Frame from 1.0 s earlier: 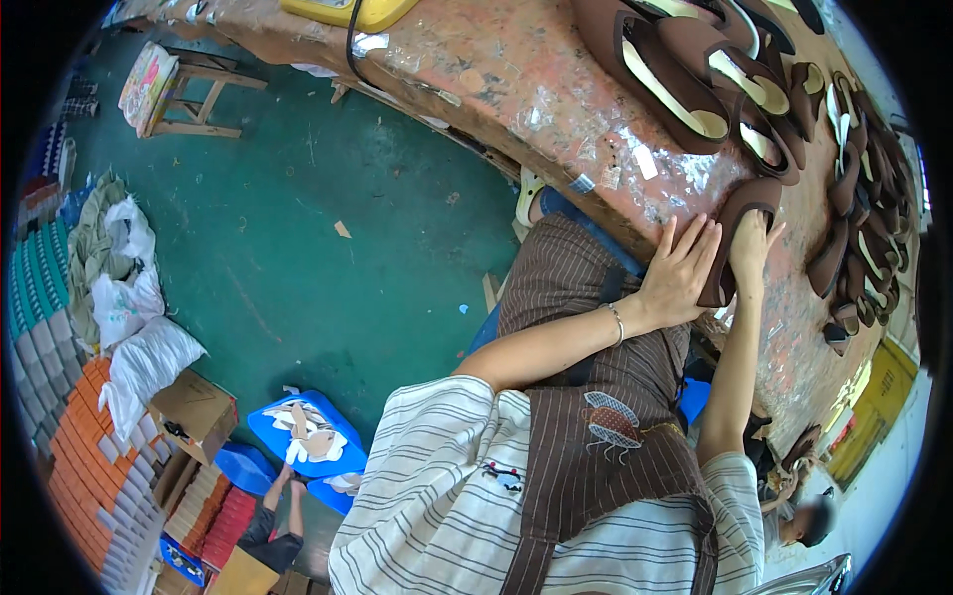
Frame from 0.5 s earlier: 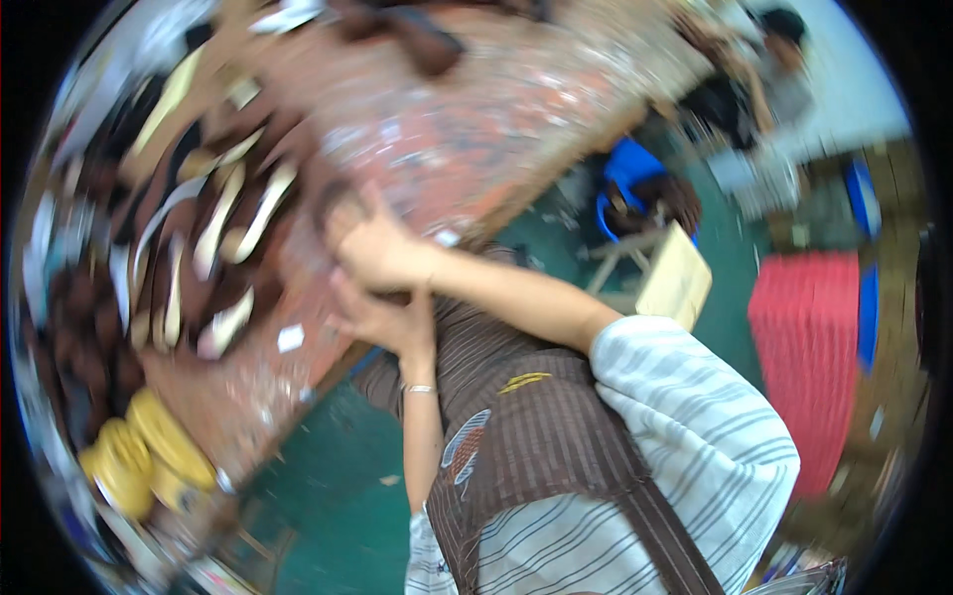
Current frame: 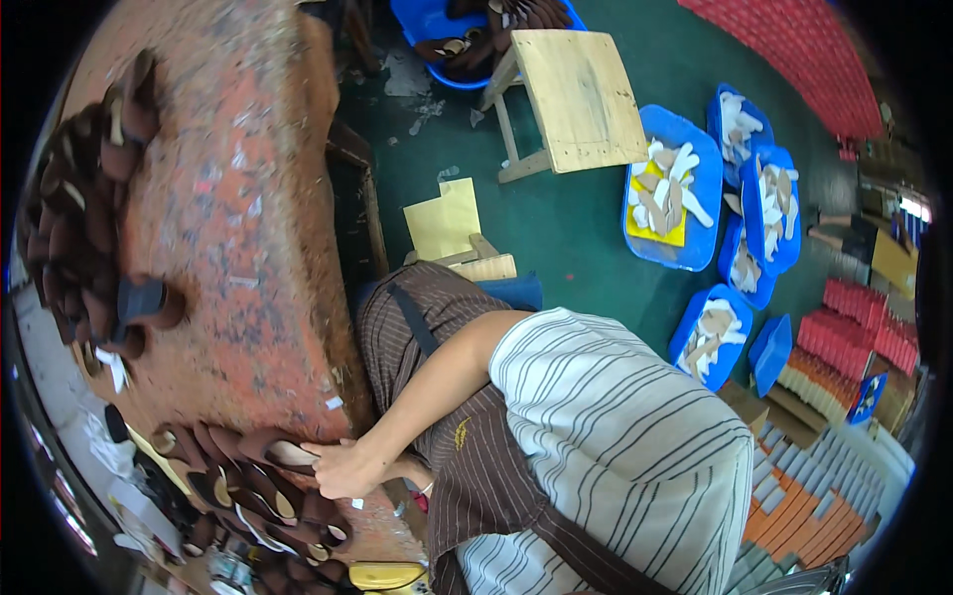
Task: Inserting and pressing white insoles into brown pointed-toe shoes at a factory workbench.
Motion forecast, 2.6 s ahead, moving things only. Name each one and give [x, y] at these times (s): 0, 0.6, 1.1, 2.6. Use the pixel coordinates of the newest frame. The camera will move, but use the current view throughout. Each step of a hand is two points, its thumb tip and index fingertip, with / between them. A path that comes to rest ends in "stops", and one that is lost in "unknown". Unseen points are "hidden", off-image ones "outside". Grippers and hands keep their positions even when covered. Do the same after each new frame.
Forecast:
brown pointed-toe shoe: [289, 452] [270, 473] [280, 497] [312, 412]
left hand: [452, 346]/[405, 369] [321, 504]/[295, 507] [319, 548]/[308, 527] outside
right hand: [348, 487]/[345, 484] [330, 501]/[313, 489] [326, 505]/[284, 489] [130, 340]/[109, 343]

